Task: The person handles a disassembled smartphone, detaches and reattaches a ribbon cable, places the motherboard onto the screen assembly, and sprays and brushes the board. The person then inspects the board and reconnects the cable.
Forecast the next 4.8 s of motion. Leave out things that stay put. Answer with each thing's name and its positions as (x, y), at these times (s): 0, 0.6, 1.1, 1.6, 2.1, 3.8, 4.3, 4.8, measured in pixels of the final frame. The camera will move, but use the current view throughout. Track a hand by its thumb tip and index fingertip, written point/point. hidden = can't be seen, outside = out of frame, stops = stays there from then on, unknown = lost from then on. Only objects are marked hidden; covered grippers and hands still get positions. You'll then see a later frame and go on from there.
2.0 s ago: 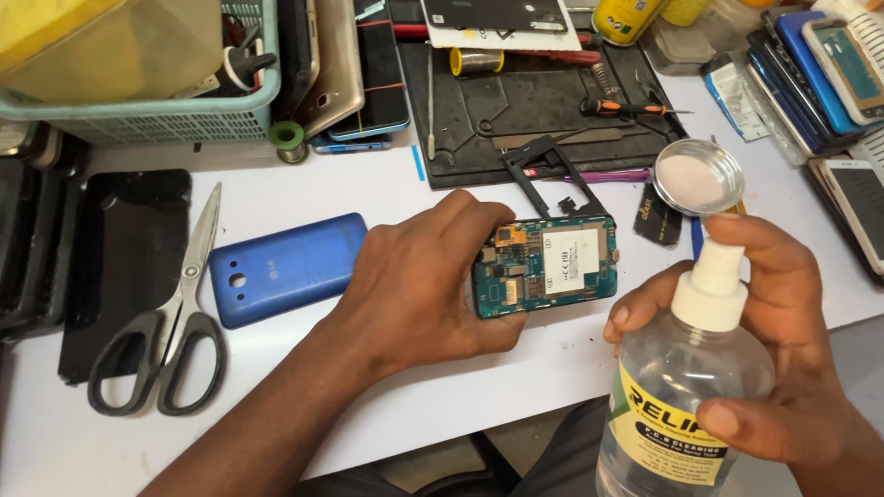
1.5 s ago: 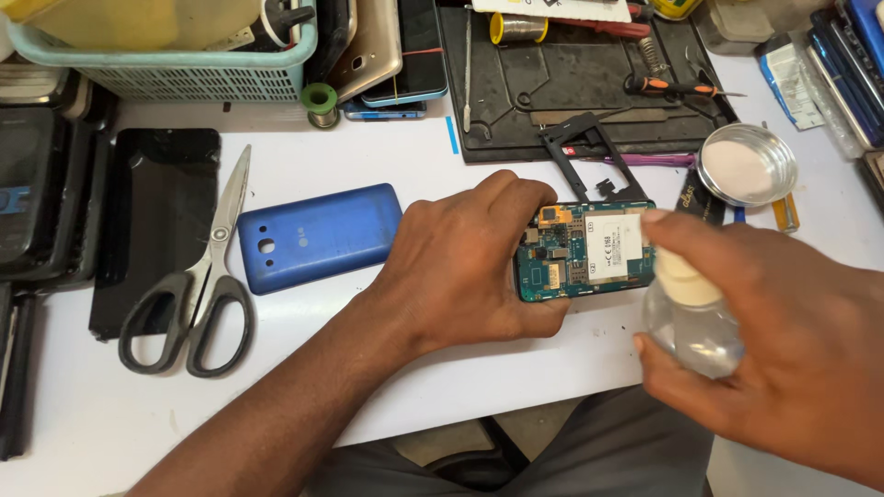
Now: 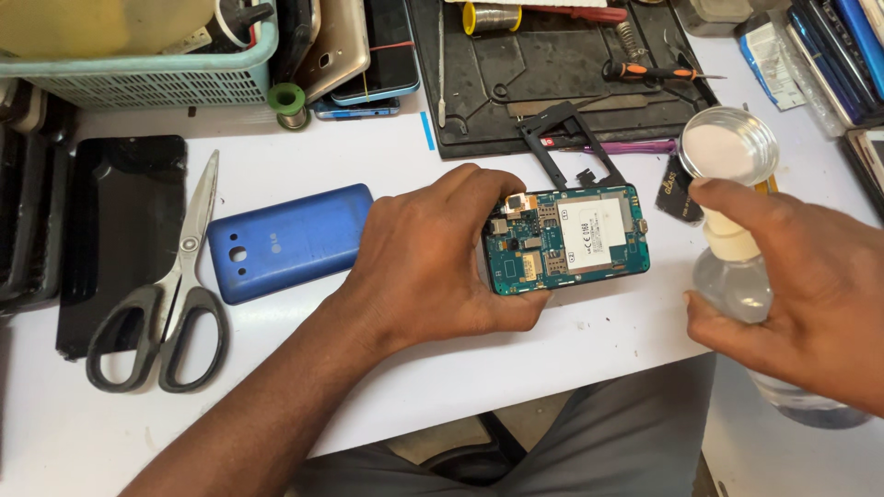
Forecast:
opened smartphone with exposed green motherboard: (564, 240) (561, 248) (543, 264) (535, 275) (538, 275) (511, 276) stops
clear spray bottle with yellow label: (767, 315) (833, 181) (782, 115) (740, 60) stops
left hand: (533, 295)/(512, 197) (529, 305)/(510, 210) (505, 312)/(489, 236) (495, 332)/(479, 245) (500, 335)/(495, 207) (492, 198)/(462, 122) (478, 196)/(454, 140) (482, 251)/(482, 186)
right hand: (691, 301)/(701, 183) (767, 102)/(861, 6) unknown

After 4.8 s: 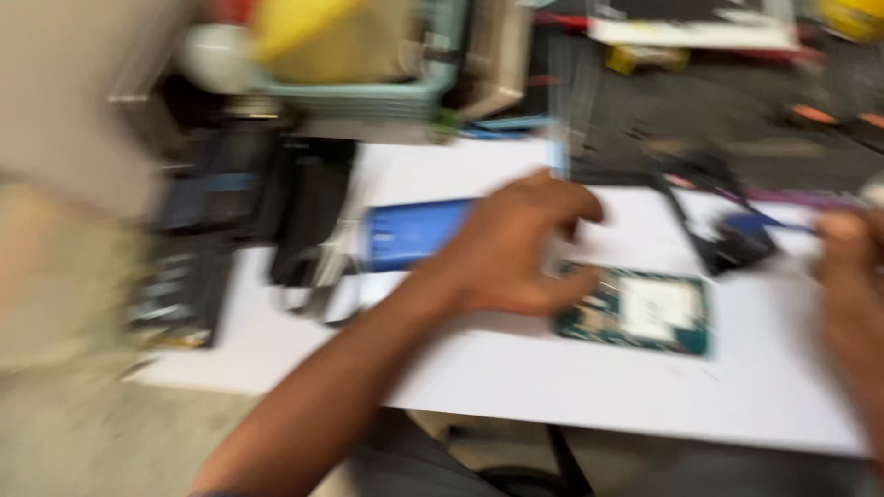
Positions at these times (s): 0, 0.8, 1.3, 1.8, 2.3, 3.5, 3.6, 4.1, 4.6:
blue toothbrush: hidden (837, 300) (850, 332) (787, 353) (769, 340) (794, 327) (794, 327) (767, 358) (770, 389)
left hand: (585, 282)/(598, 221) (587, 357)/(602, 277) (551, 346)/(592, 271) (575, 359)/(654, 229) (572, 356)/(650, 231) (573, 358)/(650, 233) (572, 358)/(650, 233) (570, 354)/(649, 234) (578, 350)/(644, 230)

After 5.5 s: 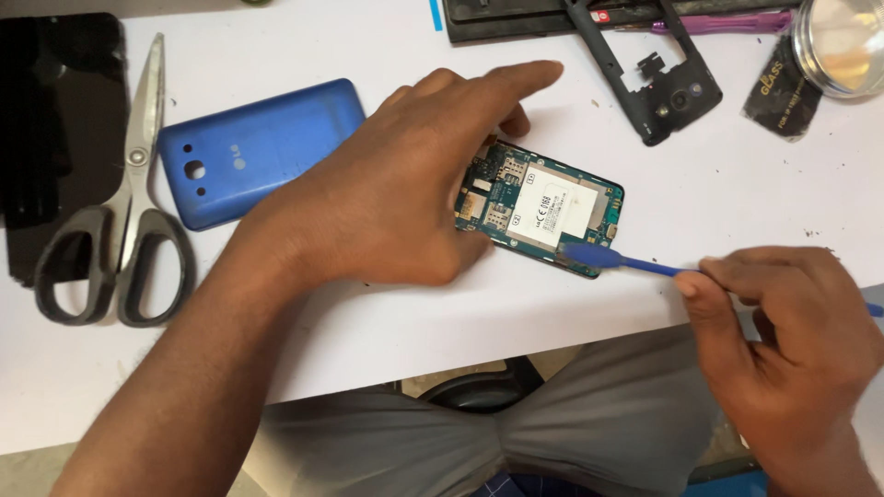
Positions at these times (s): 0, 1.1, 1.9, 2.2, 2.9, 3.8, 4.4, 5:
opened smartphone with exposed green motherboard: (540, 207) (540, 213) (541, 213) (535, 211) (550, 187) (514, 196) stops
blue toothbrush: (718, 282) (674, 194) (726, 207) (726, 213) (706, 275) (683, 273) (657, 273) (623, 295)
left hand: (482, 227)/(546, 68) (468, 222)/(535, 73) (461, 224)/(526, 79) (467, 234)/(526, 88) (473, 193)/outside (491, 216)/(500, 77) (505, 218)/(516, 73) (507, 220)/(520, 78)
right hand: (683, 281)/(715, 279) (633, 187)/(669, 190) (696, 208)/(728, 209) (683, 202)/(716, 212) (677, 281)/(707, 272) (639, 273)/(672, 272) (626, 280)/(659, 271) (596, 305)/(627, 296)

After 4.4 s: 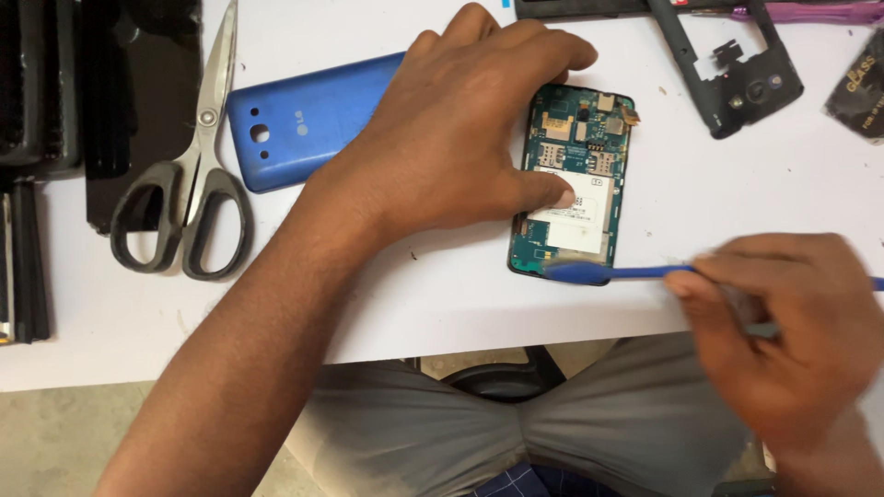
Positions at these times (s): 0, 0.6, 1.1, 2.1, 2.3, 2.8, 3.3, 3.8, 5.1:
opened smartphone with exposed green motherboard: (573, 182) (571, 185) (570, 185) (573, 186) (571, 186) (572, 190) (567, 194) (558, 196) (550, 176)
blue toothbrush: (711, 275) (672, 295) (661, 295) (734, 284) (671, 268) (752, 218) (775, 194) (837, 167) (710, 297)
left hand: (556, 206)/(584, 55) (557, 208)/(588, 61) (552, 203)/(584, 63) (556, 202)/(588, 55) (550, 205)/(588, 52) (556, 216)/(592, 56) (550, 221)/(591, 53) (589, 175)/(544, 41) (506, 249)/(476, 134)
right hand: (676, 280)/(714, 273) (642, 303)/(677, 296) (625, 296)/(665, 293) (696, 271)/(728, 273) (636, 274)/(675, 267) (713, 220)/(750, 225) (749, 194)/(785, 197) (864, 159)/(845, 178) (722, 324)/(747, 279)

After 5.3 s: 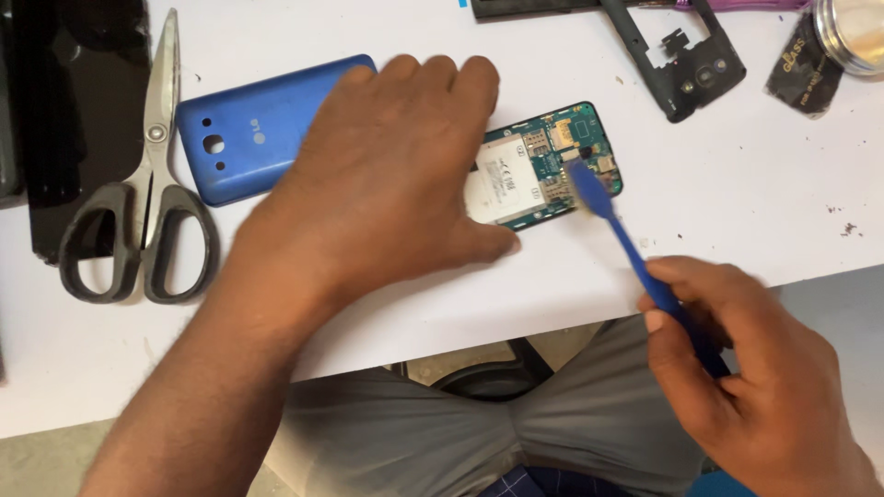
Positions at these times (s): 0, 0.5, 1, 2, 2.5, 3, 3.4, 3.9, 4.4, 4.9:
opened smartphone with exposed green motherboard: (530, 168) (566, 164) (571, 164) (569, 166) (568, 165) (573, 165) (569, 168) (566, 166) stops
blue toothbrush: (653, 283) (648, 251) (650, 266) (636, 242) (626, 202) (665, 182) (662, 246) (644, 250) (637, 243) (640, 256)
left hand: (497, 241)/(468, 130) (554, 240)/(515, 139) (552, 238)/(515, 152) (556, 235)/(519, 155) (556, 237)/(516, 157) (554, 234)/(517, 154) (557, 238)/(518, 157) (552, 235)/(512, 154) stops
right hand: (654, 314)/(666, 262) (666, 295)/(651, 244) (670, 311)/(650, 258) (655, 295)/(641, 244) (653, 247)/(637, 194) (675, 241)/(669, 191) (681, 305)/(671, 253) (651, 306)/(650, 261) (643, 302)/(642, 256) (650, 317)/(647, 269)

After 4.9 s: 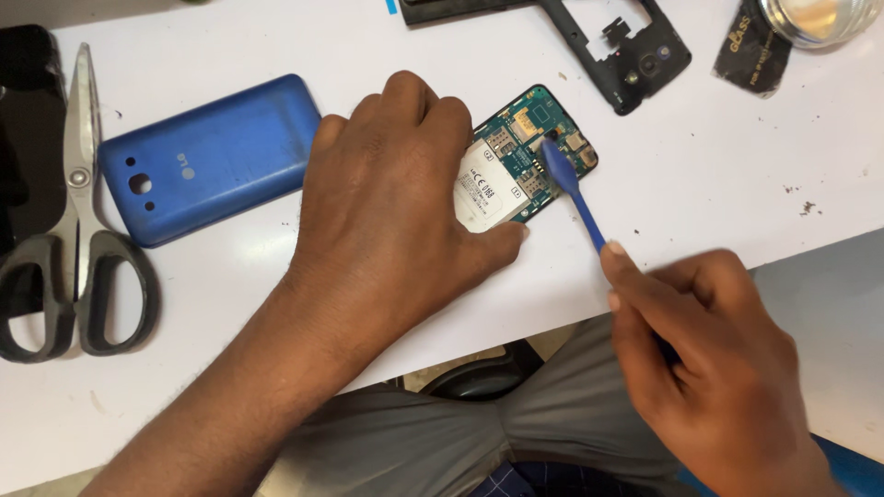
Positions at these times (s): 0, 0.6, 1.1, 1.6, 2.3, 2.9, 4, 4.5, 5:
blue toothbrush: (604, 250) (619, 282) (646, 253) (682, 247) (640, 198) (660, 201) (634, 127) (667, 116) (612, 224)
left hand: (511, 237)/(461, 154) (506, 241)/(459, 160) (506, 242)/(459, 161) (502, 245)/(458, 157) (496, 244)/(454, 164) (500, 241)/(460, 154) (424, 257)/(413, 100) (418, 242)/(414, 90) (456, 253)/(433, 104)
right hand: (618, 310)/(611, 263) (636, 338)/(627, 293) (658, 308)/(656, 268) (693, 295)/(695, 253) (668, 242)/(653, 200) (688, 241)/(670, 198) (667, 134)/(646, 113) (680, 119)/(666, 103) (649, 248)/(630, 197)

